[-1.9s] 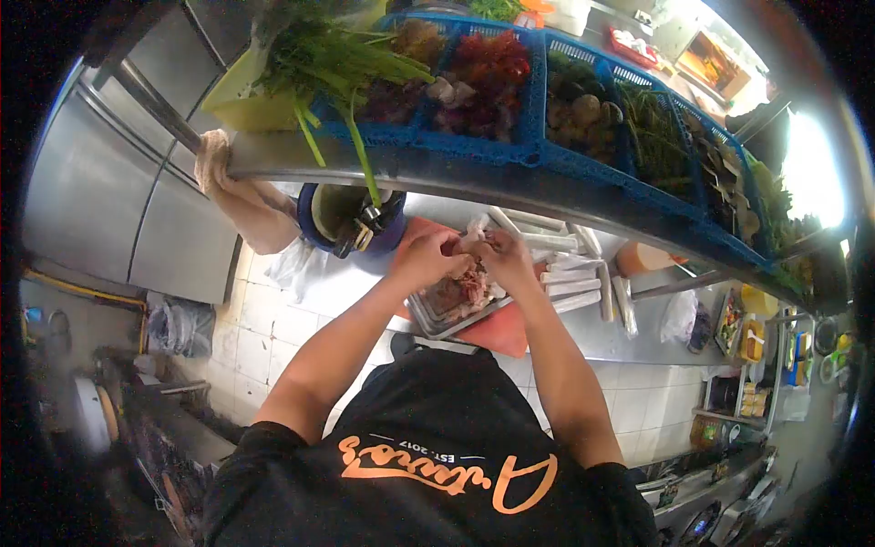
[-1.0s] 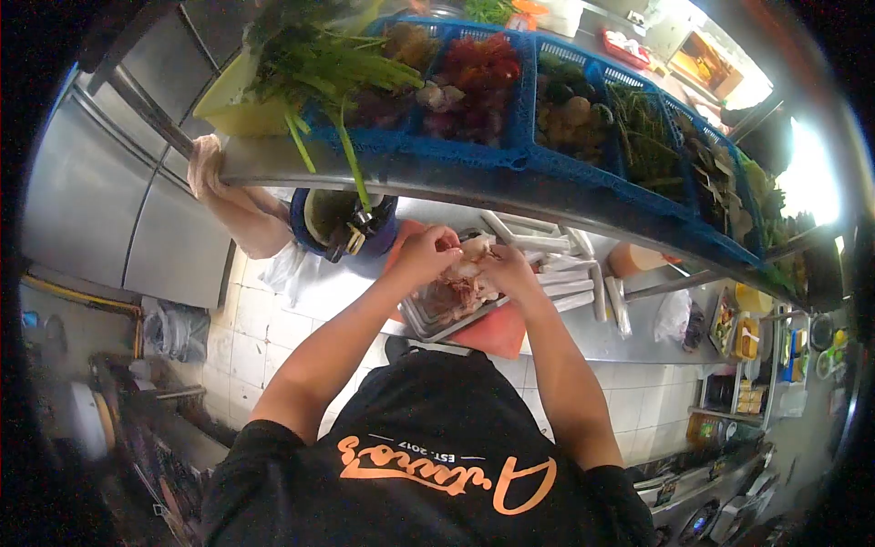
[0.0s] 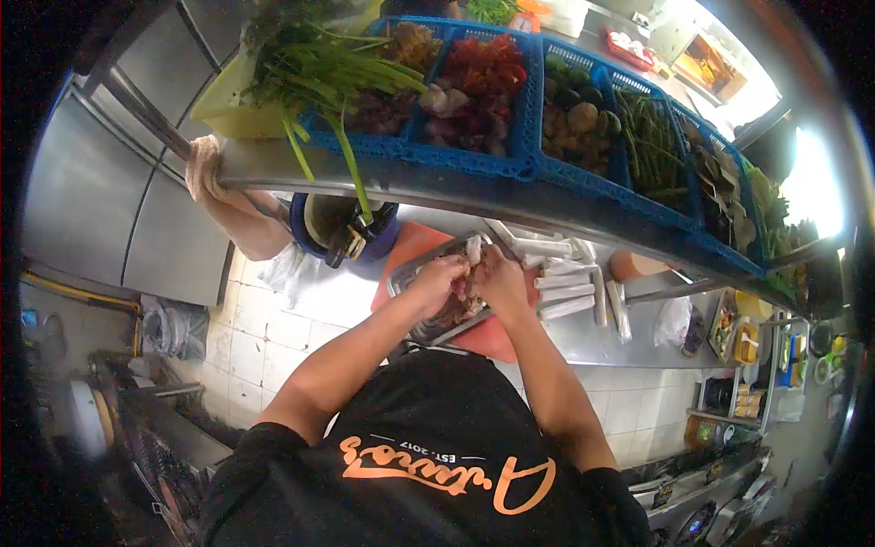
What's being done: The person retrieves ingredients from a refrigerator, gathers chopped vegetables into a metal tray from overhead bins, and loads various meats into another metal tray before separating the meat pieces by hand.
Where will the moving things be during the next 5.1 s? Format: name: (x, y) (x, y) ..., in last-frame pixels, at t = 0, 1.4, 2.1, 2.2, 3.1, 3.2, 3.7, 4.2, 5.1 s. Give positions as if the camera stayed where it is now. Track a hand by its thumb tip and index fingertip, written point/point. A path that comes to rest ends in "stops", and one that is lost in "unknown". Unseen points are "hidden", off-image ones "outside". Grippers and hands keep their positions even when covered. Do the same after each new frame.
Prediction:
left hand: (463, 264)/(471, 269) (460, 245)/(457, 250) (452, 250)/(455, 247) (451, 251)/(453, 246) (448, 253)/(452, 253) (446, 252)/(448, 254) (448, 258)/(444, 253) (450, 267)/(454, 266) (440, 262)/(443, 255)
right hand: (477, 264)/(483, 256) (469, 249)/(465, 249) (466, 263)/(475, 247) (468, 264)/(477, 255) (459, 277)/(471, 271) (463, 272)/(471, 270) (459, 265)/(460, 269) (468, 272)/(462, 259) (463, 262)/(457, 252)

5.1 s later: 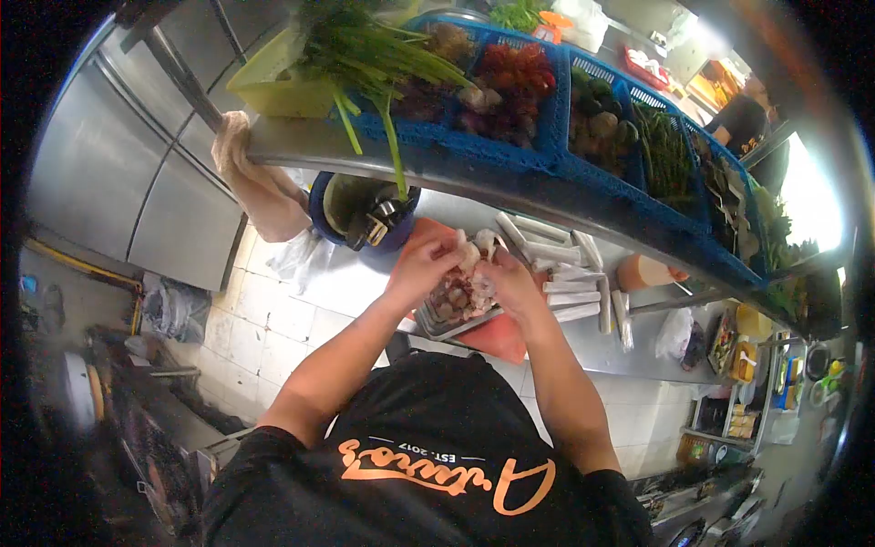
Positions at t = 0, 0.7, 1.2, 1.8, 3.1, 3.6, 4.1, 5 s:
clump of pale raw meat pieces: (474, 250) (479, 247) (496, 265) (484, 261) (474, 251) (474, 250) (474, 255) hidden
left hand: (456, 256)/(459, 250) (468, 255)/(469, 240) (455, 238)/(455, 238) (474, 277)/(478, 267) (462, 252)/(461, 246) (463, 255)/(461, 252) (457, 254)/(459, 249) (247, 257)/(248, 253)
right hand: (480, 258)/(474, 248) (480, 261)/(486, 251) (500, 268)/(502, 261) (484, 270)/(490, 253) (472, 261)/(481, 252) (473, 256)/(486, 249) (469, 262)/(481, 254) (490, 307)/(490, 306)

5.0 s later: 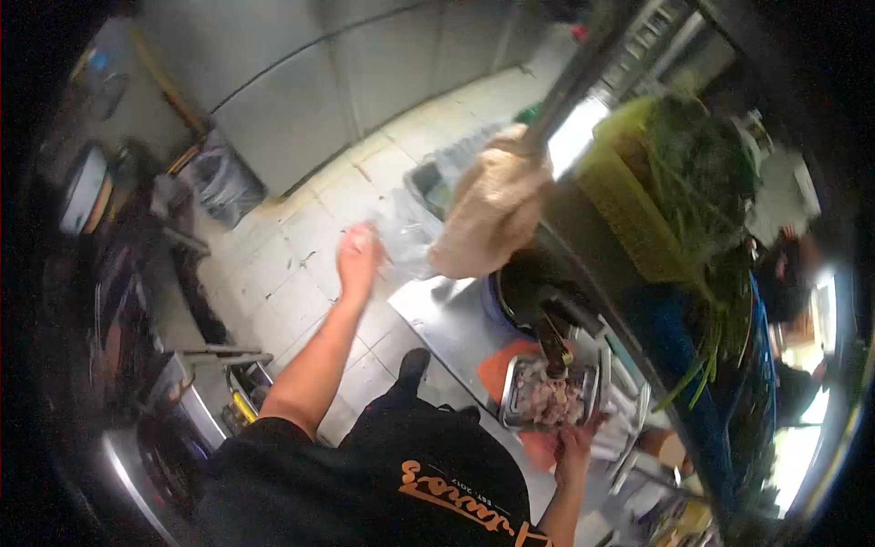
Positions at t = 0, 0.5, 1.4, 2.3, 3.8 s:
metal tray of raw meat: (548, 394) (541, 399) (339, 197) (355, 57) (387, 57)
left hand: (376, 240)/(378, 235) (396, 275)/(397, 254) (293, 244)/(311, 226) (319, 69)/(332, 66) (346, 63)/(356, 63)
right hand: (565, 428)/(562, 425) (531, 428)/(532, 425) (332, 213)/(344, 212) (421, 132)/(425, 131) (408, 112)/(421, 112)

